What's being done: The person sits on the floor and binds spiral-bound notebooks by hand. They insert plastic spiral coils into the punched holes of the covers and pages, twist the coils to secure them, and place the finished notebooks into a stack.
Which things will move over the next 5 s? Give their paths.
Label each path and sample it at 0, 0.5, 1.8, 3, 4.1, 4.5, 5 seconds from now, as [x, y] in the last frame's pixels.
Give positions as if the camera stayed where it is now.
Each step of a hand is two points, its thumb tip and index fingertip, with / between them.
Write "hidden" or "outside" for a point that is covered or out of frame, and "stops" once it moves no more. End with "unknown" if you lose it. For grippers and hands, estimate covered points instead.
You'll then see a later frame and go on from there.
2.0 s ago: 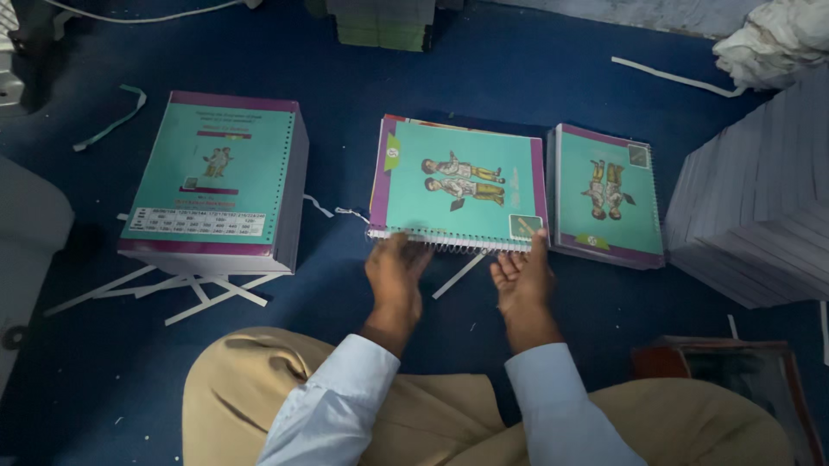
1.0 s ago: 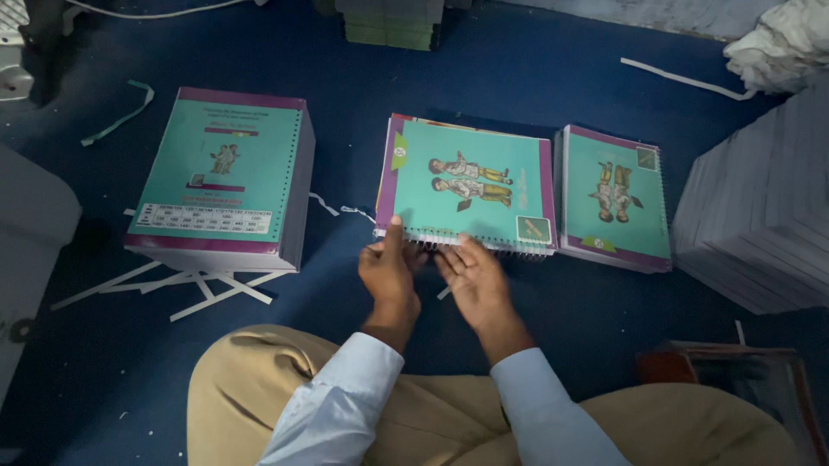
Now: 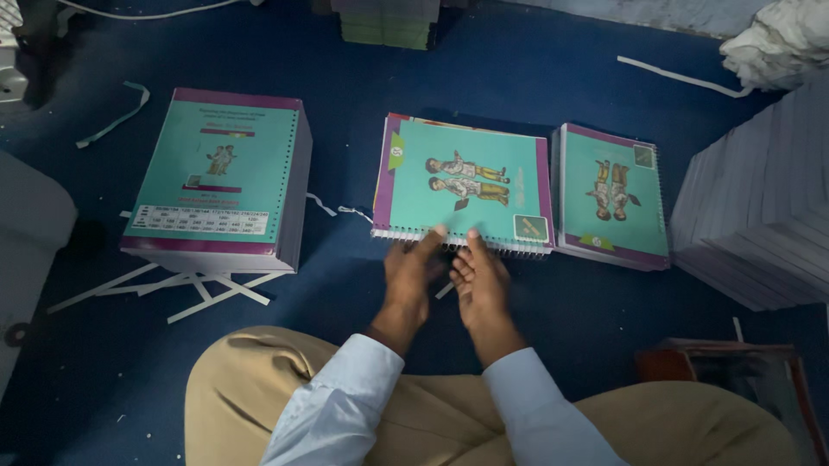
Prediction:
left hand: [438, 235]/[426, 229] [430, 230]/[434, 238] [394, 217]/[395, 236] [407, 230]/[413, 228] [398, 216]/[403, 232] [432, 224]/[426, 231] [429, 224]/[428, 236]
right hand: [474, 234]/[469, 241] [489, 237]/[480, 238] [554, 244]/[537, 242] [554, 235]/[535, 243] [505, 234]/[499, 235] [491, 231]/[487, 233] [510, 230]/[499, 238]

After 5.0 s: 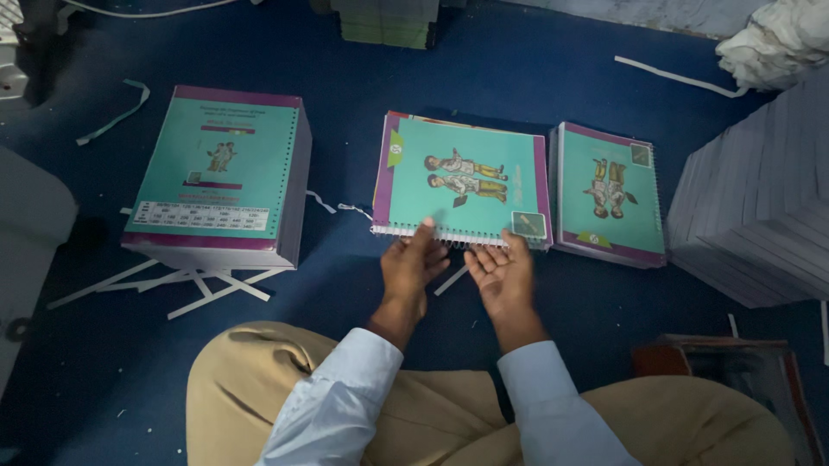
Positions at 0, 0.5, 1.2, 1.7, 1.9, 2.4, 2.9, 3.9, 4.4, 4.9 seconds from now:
teal spiral-bound notebook: [462, 181] [461, 180] [460, 179] [462, 181] [461, 181] [470, 185] [495, 207] [461, 250] [457, 236] [458, 238]
left hand: [428, 225]/[427, 237] [431, 226]/[425, 235] [435, 226]/[436, 235] [409, 228]/[411, 223] [412, 237]/[404, 219] [442, 253]/[456, 225] [481, 229]/[476, 187] [406, 233]/[408, 180] [381, 216]/[376, 186] [384, 223]/[374, 197]
right hand: [508, 231]/[497, 239] [534, 234]/[511, 241] [509, 230]/[500, 233] [522, 228]/[507, 231] [520, 232]/[510, 232] [529, 231]/[519, 231] [620, 220]/[610, 217] [522, 246]/[532, 226] [527, 235]/[544, 203] [525, 231]/[541, 206]

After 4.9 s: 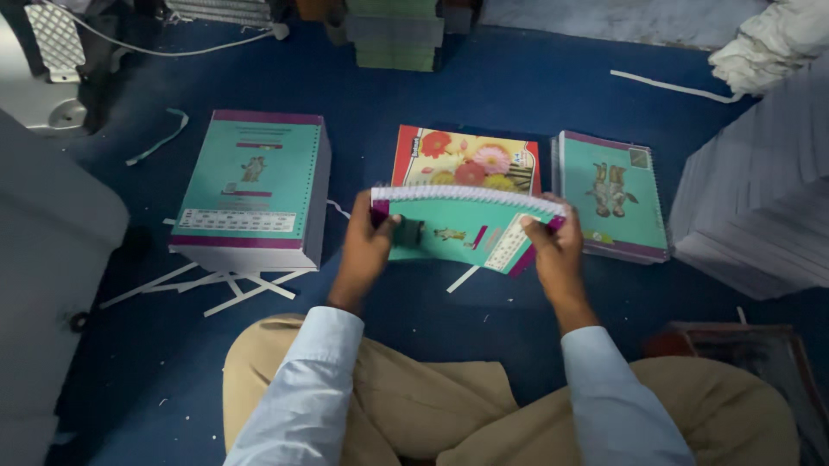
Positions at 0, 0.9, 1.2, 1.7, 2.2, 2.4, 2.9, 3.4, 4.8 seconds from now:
left hand: [400, 216]/[391, 193] [523, 214]/[541, 176] [545, 215]/[560, 192] [553, 218]/[557, 203] [556, 217]/[551, 199] [559, 217]/[558, 198] [563, 233]/[565, 212] [551, 223]/[564, 204] [549, 221]/[554, 201]
right hand: [528, 221]/[542, 199] [545, 223]/[554, 214] [561, 221]/[559, 211] [564, 219]/[562, 217] [565, 214]/[558, 218] [567, 216]/[559, 216] [564, 217]/[562, 221] [575, 214]/[567, 210] [564, 206]/[570, 210]

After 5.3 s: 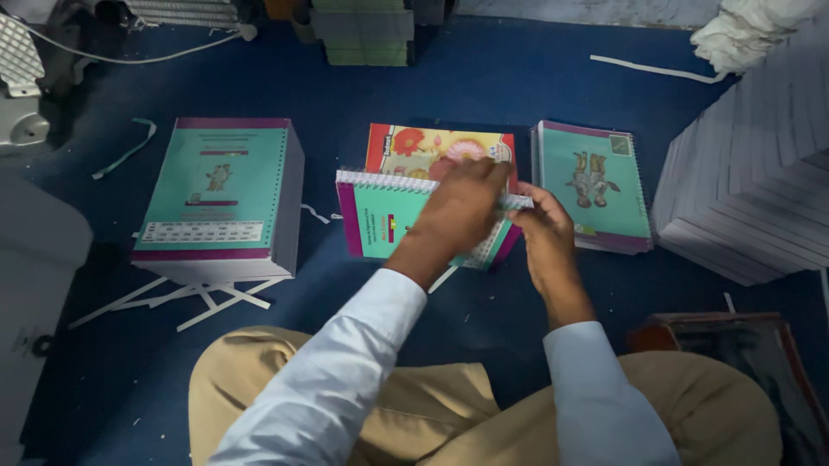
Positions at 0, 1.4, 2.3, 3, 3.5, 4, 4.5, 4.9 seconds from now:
teal spiral-bound notebook: [430, 219] [470, 196] [464, 218] [433, 240] [432, 243] [430, 238] [437, 231] [441, 229]
left hand: [499, 205]/[509, 165] [482, 155]/[473, 85] [434, 184]/[455, 147] [412, 231]/[408, 203] [415, 236]/[406, 207] [362, 224]/[348, 176] [366, 218]/[361, 189] [393, 222]/[372, 177]
right hand: [512, 211]/[515, 183] [507, 208]/[489, 224] [490, 216]/[437, 258] [559, 229]/[526, 204] [500, 238]/[506, 202] [498, 230]/[502, 211] [509, 223]/[517, 203] [505, 228]/[513, 203]

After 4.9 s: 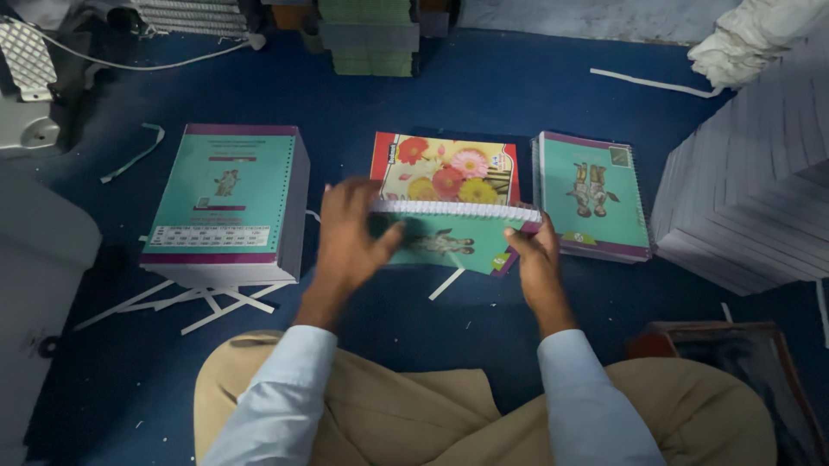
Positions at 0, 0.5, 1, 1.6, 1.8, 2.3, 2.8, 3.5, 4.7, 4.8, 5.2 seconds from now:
left hand: [399, 226]/[378, 182] [512, 225]/[527, 196] [529, 232]/[524, 199] [524, 218]/[526, 209] [526, 220]/[532, 202] [529, 221]/[536, 205] [526, 221]/[536, 198] [531, 217]/[543, 188] [530, 215]/[533, 202] [529, 217]/[539, 191] [527, 226]/[536, 197]
right hand: [508, 232]/[516, 208] [509, 235]/[514, 208] [513, 241]/[513, 210] [539, 223]/[535, 214] [544, 219]/[539, 213] [543, 218]/[542, 217] [541, 216]/[537, 220] [541, 207]/[540, 207] [547, 203]/[545, 206] stops

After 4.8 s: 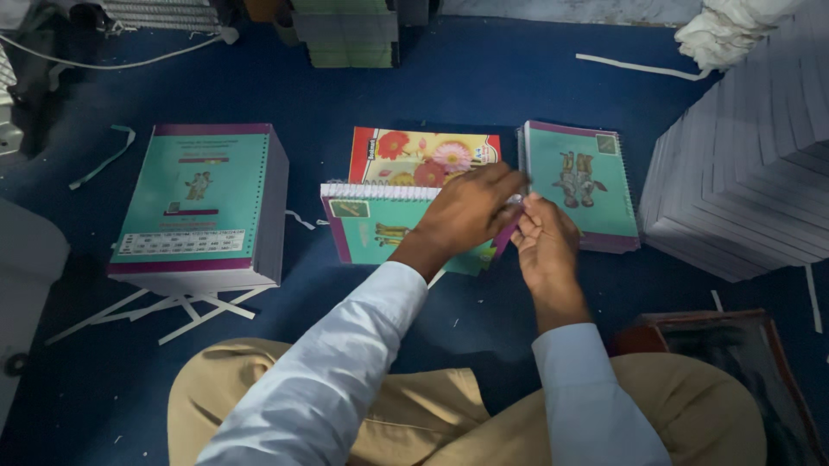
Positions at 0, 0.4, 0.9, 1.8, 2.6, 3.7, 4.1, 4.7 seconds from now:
teal spiral-bound notebook: [418, 225] [419, 225] [424, 223] [429, 226] [428, 226] [514, 162] [569, 101] [603, 150]
left hand: [515, 211]/[523, 184] [513, 219]/[521, 190] [501, 230]/[510, 177] [354, 217]/[348, 205] [407, 209]/[401, 156] [501, 132]/[499, 109] [531, 70]/[521, 61] [571, 129]/[557, 126]
right hand: [534, 197]/[535, 201] [531, 199]/[535, 202] [517, 218]/[512, 183] [495, 221]/[509, 197] [485, 231]/[498, 207] [597, 158]/[608, 158] [628, 173]/[616, 156] [652, 186]/[650, 180]

